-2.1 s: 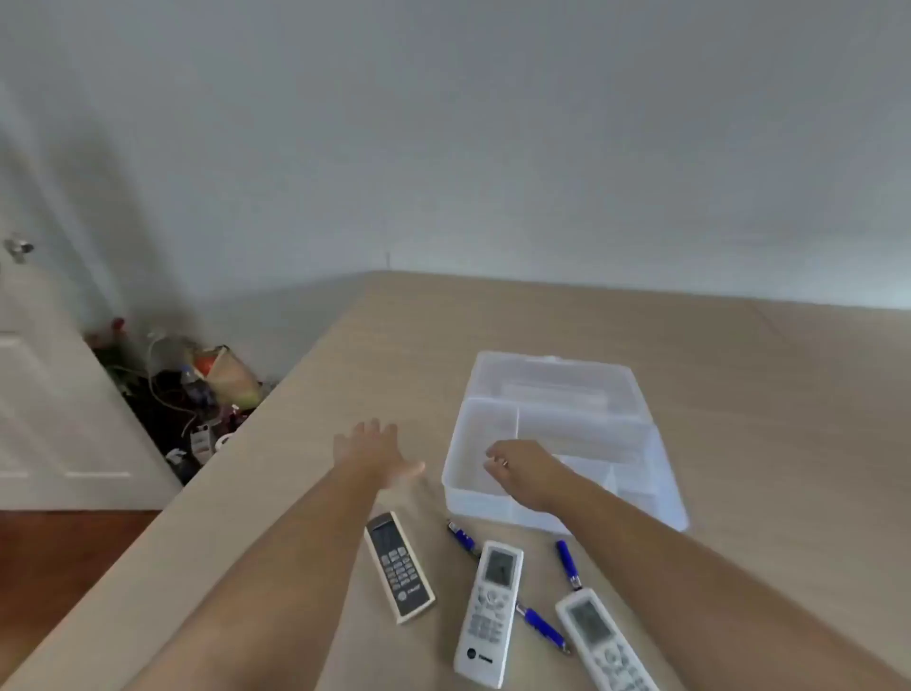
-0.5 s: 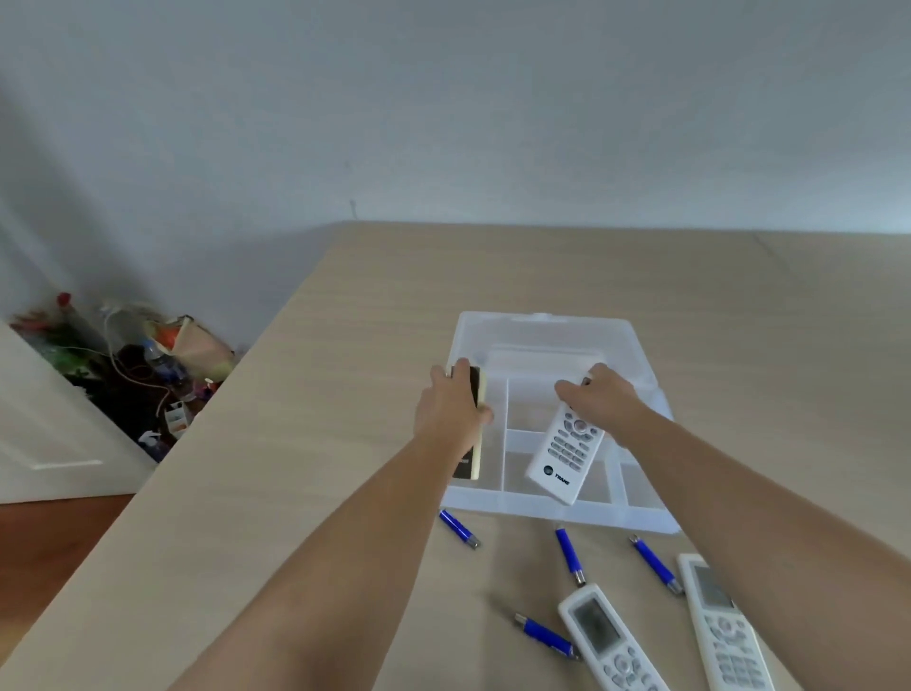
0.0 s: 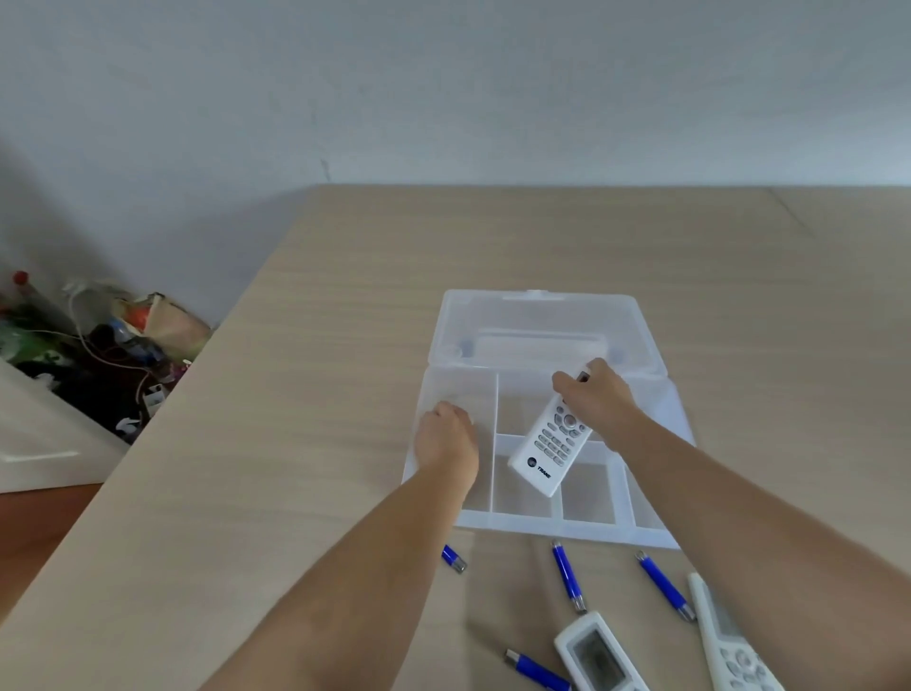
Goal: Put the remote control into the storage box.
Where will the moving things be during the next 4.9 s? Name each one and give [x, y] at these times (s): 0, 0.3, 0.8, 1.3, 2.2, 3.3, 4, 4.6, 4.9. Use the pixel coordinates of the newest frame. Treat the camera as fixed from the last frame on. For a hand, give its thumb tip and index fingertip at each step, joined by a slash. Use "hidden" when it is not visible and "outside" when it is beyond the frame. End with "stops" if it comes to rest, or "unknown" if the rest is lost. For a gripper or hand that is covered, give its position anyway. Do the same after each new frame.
beige remote with dark face: [446, 431] [444, 425] [445, 458] stops
white remote control: [557, 436] [562, 434] [568, 405] [551, 408] [562, 425] stops
white remote control: [606, 667] [606, 667] [606, 667] [606, 667] [606, 667] [611, 589] [465, 412] [494, 394] [545, 378]
white remote control: [732, 648] [732, 648] [732, 648] [732, 648] [732, 648] [816, 606] [575, 401] [553, 402] [565, 416]
left hand: [454, 451]/[448, 414] [447, 461]/[451, 430] [504, 423]/[498, 427] [481, 431]/[490, 430] [664, 491]/[646, 476] [656, 644]/[686, 644] [508, 409]/[500, 395] [532, 386]/[526, 344] [563, 398]/[565, 341]
right hand: [559, 377]/[573, 383] [568, 377]/[582, 383] [604, 364]/[604, 385] [568, 395]/[587, 412] [733, 410]/[723, 416] [780, 514]/[773, 542] [616, 399]/[610, 396] [553, 418]/[603, 408] [606, 398]/[630, 379]

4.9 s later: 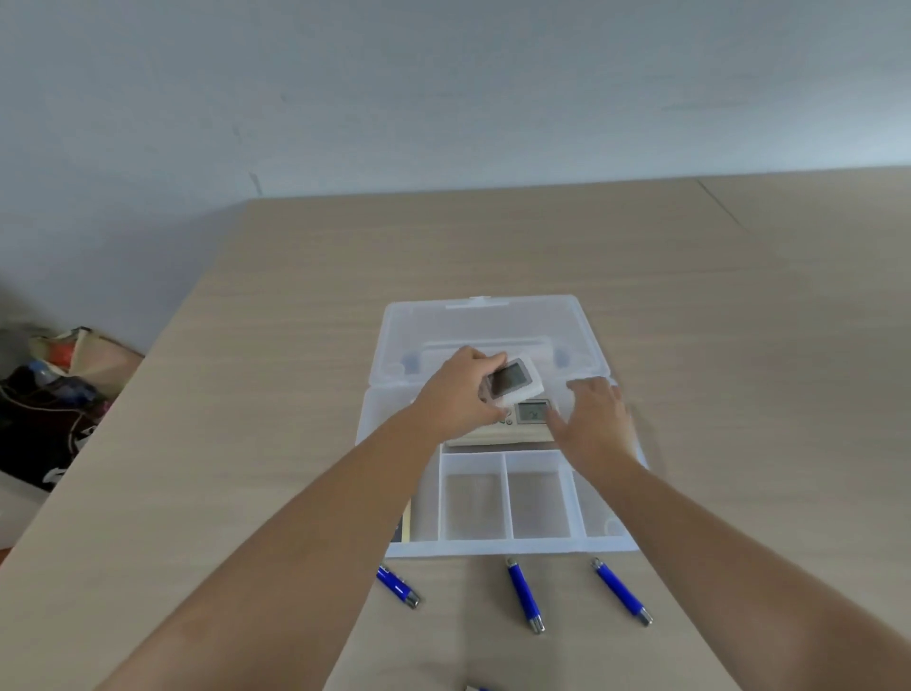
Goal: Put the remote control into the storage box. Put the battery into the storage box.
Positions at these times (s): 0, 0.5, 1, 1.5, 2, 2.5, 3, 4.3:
white remote control: [491, 389] [494, 410] [501, 409] stops
blue cylindrical battery: [397, 586] [397, 586] [397, 586] [397, 586] [391, 589] [409, 607] [531, 486] hidden
blue cylindrical battery: [525, 596] [525, 596] [525, 596] [525, 596] [526, 601] [513, 607] [619, 481] [638, 519]
left hand: [506, 412]/[505, 352] [511, 424]/[531, 381] [521, 421]/[524, 387] [506, 407]/[503, 392] [397, 590]/[378, 644] [415, 618]/[402, 654] [537, 515]/[534, 482] [616, 491]/[628, 503]
right hand: [551, 406]/[574, 383] [635, 442]/[627, 405] [633, 442]/[631, 397] [605, 417]/[618, 387] [523, 608]/[540, 606] [512, 619]/[518, 621] [623, 473]/[603, 451] [660, 505]/[649, 481]

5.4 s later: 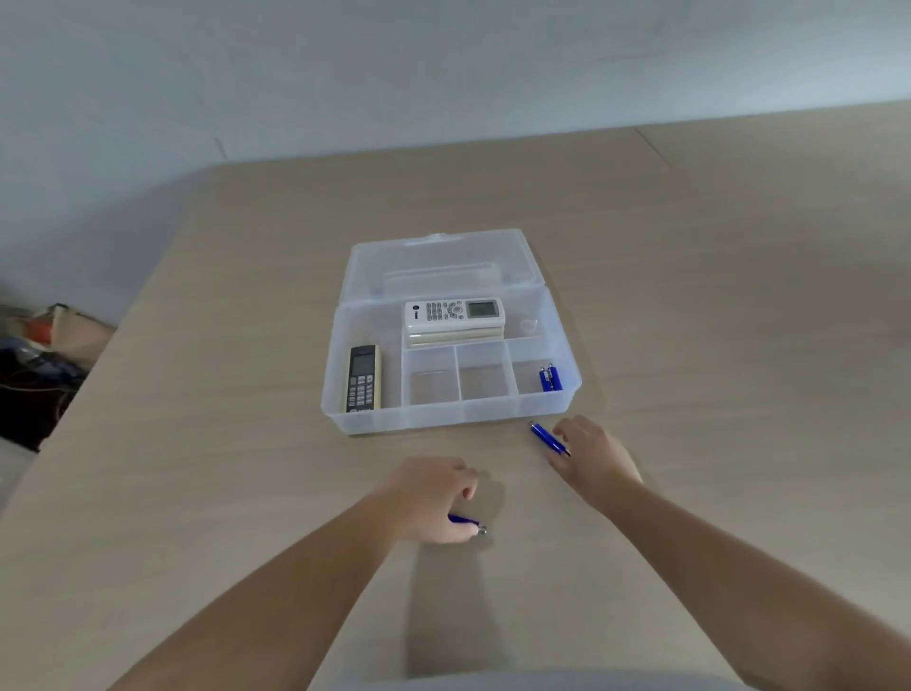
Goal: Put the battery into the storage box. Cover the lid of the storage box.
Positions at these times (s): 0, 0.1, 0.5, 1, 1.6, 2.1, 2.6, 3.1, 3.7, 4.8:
blue cylindrical battery: [549, 439] [548, 440] [556, 435] [542, 342] [540, 367] [539, 386] stops
blue cylindrical battery: [464, 521] [462, 524] [476, 473] [488, 347] [471, 326] [531, 346] hidden hidden [525, 383] [525, 383]
translucent storage box lid: [441, 265] [441, 265] [441, 265] [441, 265] [441, 265] [441, 265] [441, 265] [441, 265] [441, 265] [434, 217]
left hand: [477, 518]/[468, 488] [464, 524]/[460, 500] [473, 482]/[465, 471] [477, 332]/[483, 335] [468, 334]/[463, 332] [539, 353]/[533, 355] [538, 371]/[545, 371] [533, 372]/[538, 373] [431, 243]/[432, 255] [347, 202]/[330, 201]
right hand: [550, 443]/[558, 432] [543, 444]/[554, 441] [557, 446]/[551, 438] [539, 345]/[536, 324] [549, 373]/[537, 367] [571, 355]/[571, 347] [570, 358]/[575, 350] [570, 360]/[575, 351] [563, 266]/[558, 276] [518, 174]/[535, 168]

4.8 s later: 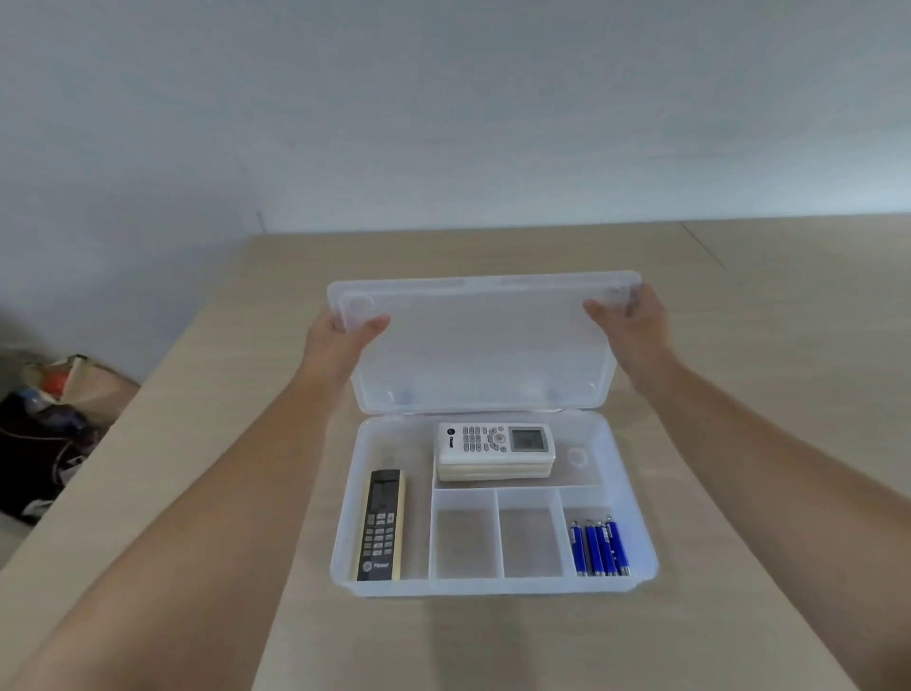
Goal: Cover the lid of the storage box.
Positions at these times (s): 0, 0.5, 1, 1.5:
translucent storage box lid: [484, 342] [490, 491] [494, 521] [491, 518]
left hand: [386, 321]/[367, 313] [343, 555]/[375, 512] [445, 641]/[435, 544] [451, 679]/[446, 563]
right hand: [585, 301]/[602, 293] [642, 543]/[620, 512] [563, 633]/[554, 559] [568, 670]/[551, 562]

